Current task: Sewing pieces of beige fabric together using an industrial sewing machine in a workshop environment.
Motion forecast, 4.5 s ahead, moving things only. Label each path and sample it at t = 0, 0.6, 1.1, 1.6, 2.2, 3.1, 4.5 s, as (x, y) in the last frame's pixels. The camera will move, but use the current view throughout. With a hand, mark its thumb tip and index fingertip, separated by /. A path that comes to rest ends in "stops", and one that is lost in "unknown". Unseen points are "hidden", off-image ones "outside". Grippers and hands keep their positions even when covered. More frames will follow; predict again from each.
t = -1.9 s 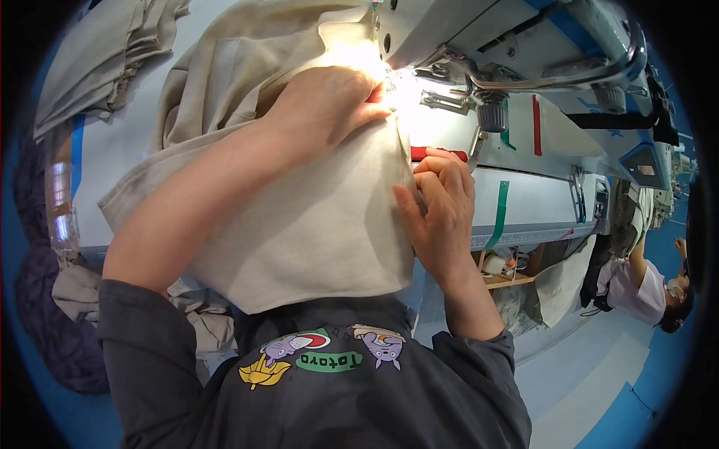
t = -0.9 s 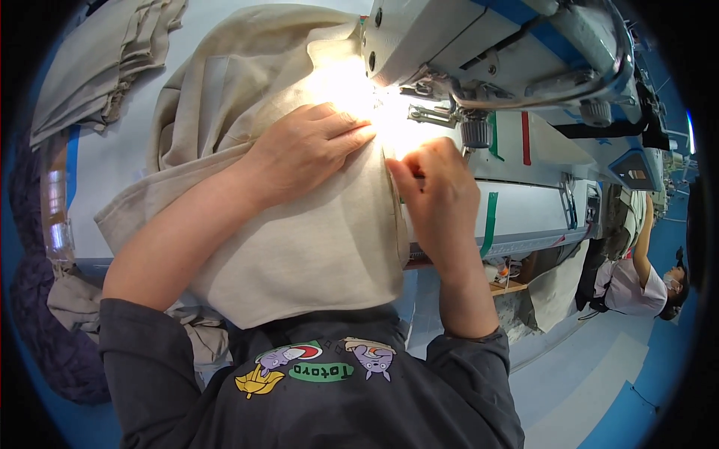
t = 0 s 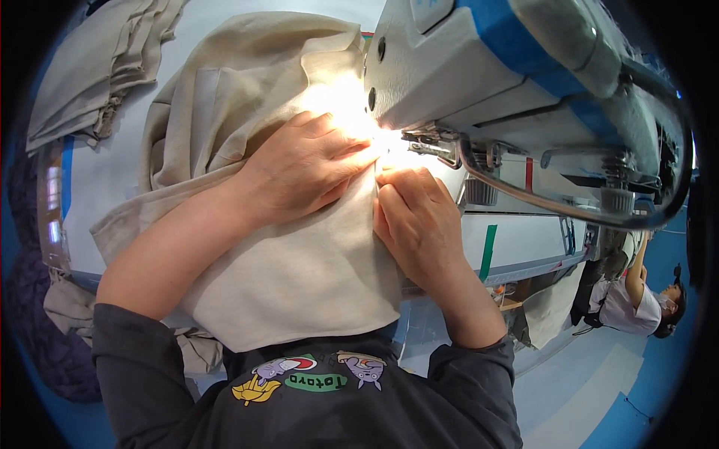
beige fabric garment: (286, 224) (275, 222) (229, 205) (242, 194) (243, 214) (251, 219) (259, 221)
left hand: (351, 178)/(380, 155) (329, 164)/(351, 147) (64, 132)/(61, 113) (215, 260)/(242, 240) (257, 295)/(256, 288) (320, 275)/(348, 255) (333, 298)/(354, 287)
right hand: (380, 209)/(385, 202) (376, 194)/(384, 193) (354, 308)/(351, 300) (317, 360)/(296, 355) (324, 377)/(324, 372) (339, 370)/(340, 365) (341, 367)/(340, 364)

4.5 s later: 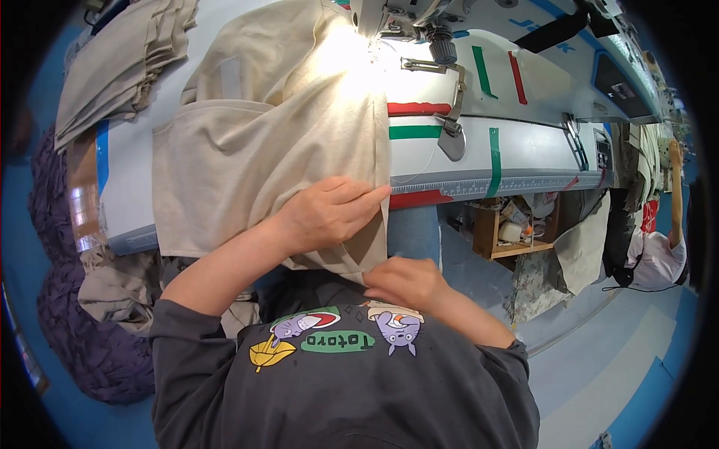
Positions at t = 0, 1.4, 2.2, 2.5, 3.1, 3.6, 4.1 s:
beige fabric garment: (286, 146) (283, 113) (280, 97) (273, 86) (279, 82) (278, 99) (277, 93)
left hand: (359, 212)/(377, 197) (362, 127)/(388, 101) (357, 131)/(385, 100) (359, 115)/(377, 86) (353, 148)/(386, 120) (353, 151)/(380, 126) (355, 143)/(383, 113)
right hand: (373, 285)/(372, 280) (398, 175)/(399, 169) (391, 157)/(394, 152) (387, 138)/(390, 134) (389, 230)/(401, 210) (401, 137)/(412, 129) (385, 157)/(393, 153)

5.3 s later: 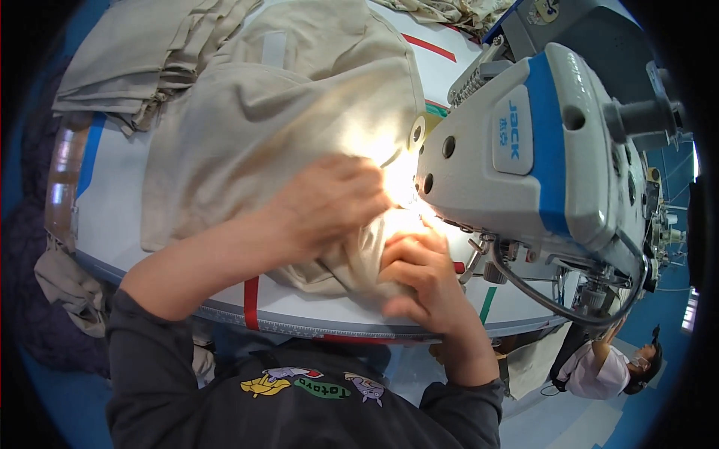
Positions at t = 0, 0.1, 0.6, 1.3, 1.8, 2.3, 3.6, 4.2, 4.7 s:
beige fabric garment: (286, 140) (317, 178) (314, 199) (292, 196) (291, 199) (302, 199) (304, 202) (282, 178) (306, 203)
metal swing-arm seam guide: (472, 263) (472, 263) (472, 263) (472, 263) (472, 263) (433, 252) (450, 224) stops
left hand: (353, 213)/(381, 201) (298, 135)/(341, 118) (270, 264)/(273, 233) (379, 245)/(418, 222) (378, 244)/(411, 223) (368, 253)/(410, 239) (375, 261)/(383, 253) (384, 198)/(383, 190) (406, 115)/(405, 85)
right hand: (380, 290)/(388, 269) (379, 319)/(381, 291) (381, 350)/(374, 338) (362, 356)/(353, 342) (484, 288)/(493, 273) (417, 276)/(425, 248) (397, 283)/(396, 282) (395, 280)/(391, 277) (397, 277)/(388, 275)

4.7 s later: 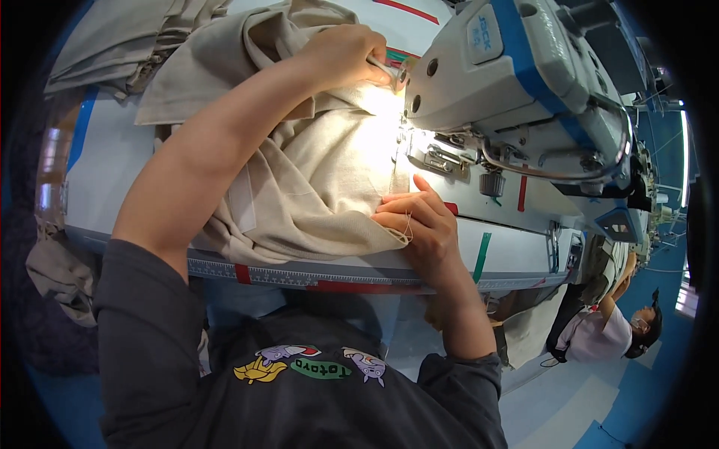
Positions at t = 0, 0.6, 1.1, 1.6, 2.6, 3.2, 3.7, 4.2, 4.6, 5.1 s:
beige fabric garment: (292, 152) (289, 149) (274, 158) (282, 146) (282, 128) (287, 117) (279, 115) (274, 116) (277, 107) (277, 101)
left hand: (388, 69)/(386, 43) (320, 271)/(324, 238) (339, 247)/(365, 220) (349, 228)/(376, 204) (355, 209)/(385, 187) (362, 192)/(384, 174) (359, 185)/(392, 169) (366, 177)/(385, 160) (365, 169)/(383, 155) (364, 154)/(386, 139)
right hand: (387, 223)/(377, 219) (347, 306)/(339, 299) (367, 284)/(365, 289) (371, 263)/(369, 264) (383, 236)/(380, 241) (396, 160)/(410, 179) (398, 170)/(408, 175) (399, 171)/(405, 170) (397, 171)/(407, 172) (392, 169)/(410, 169)

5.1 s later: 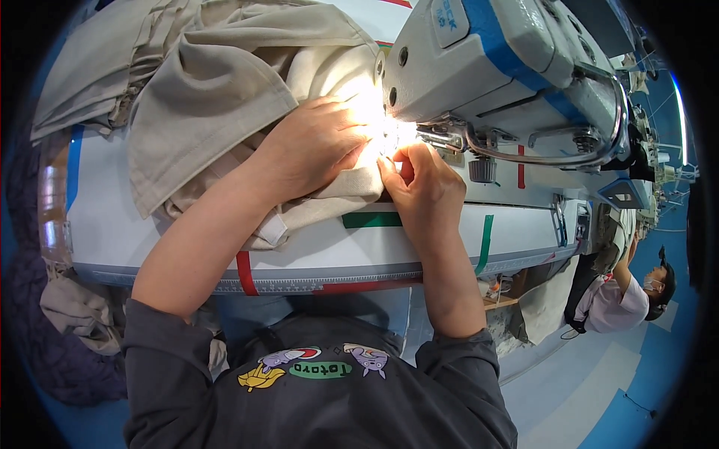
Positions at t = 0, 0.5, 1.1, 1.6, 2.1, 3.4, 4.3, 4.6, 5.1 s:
beige fabric garment: (258, 112) (279, 108) (265, 196) (275, 200) (280, 187) (279, 197) (250, 162) (276, 180) (268, 163)
left hand: (353, 152)/(373, 134) (289, 220)/(259, 193) (344, 282)/(371, 230) (315, 223)/(316, 196) (317, 187)/(313, 164) (278, 225)/(289, 163) (296, 264)/(310, 211) (292, 226)/(302, 161) (296, 320)/(308, 268)
right hand: (383, 163)/(401, 161) (338, 242)/(333, 190) (358, 330)/(341, 318) (368, 300)/(363, 295) (375, 295)/(371, 295) (382, 252)/(378, 254) (365, 313)/(364, 315) (382, 304)/(382, 311) (378, 279)/(376, 285)

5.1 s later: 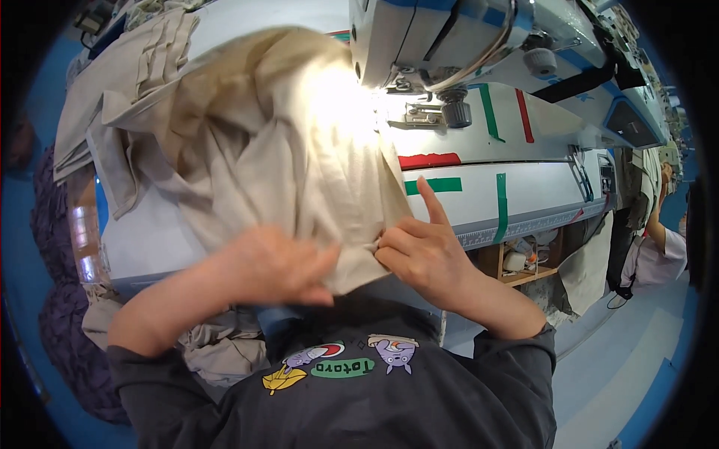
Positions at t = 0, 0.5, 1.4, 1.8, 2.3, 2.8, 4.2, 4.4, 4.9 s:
beige fabric garment: (275, 157) (276, 172) (278, 180) (279, 159) (272, 135) (272, 142) (254, 142) (255, 143) (264, 143)
left hand: (319, 300)/(326, 249) (296, 202)/(281, 139) (334, 247)/(331, 183) (277, 147)/(270, 92) (272, 107)/(262, 62) (314, 209)/(289, 190) (348, 177)/(365, 147) (358, 184)/(379, 159) (361, 190)/(383, 162)
right hand: (396, 253)/(394, 259) (398, 258)/(394, 264) (387, 266)/(385, 270) (398, 253)/(394, 258) (387, 217)/(381, 217) (397, 247)/(384, 241) (392, 224)/(373, 210) (397, 228)/(384, 219) (399, 225)/(384, 215)

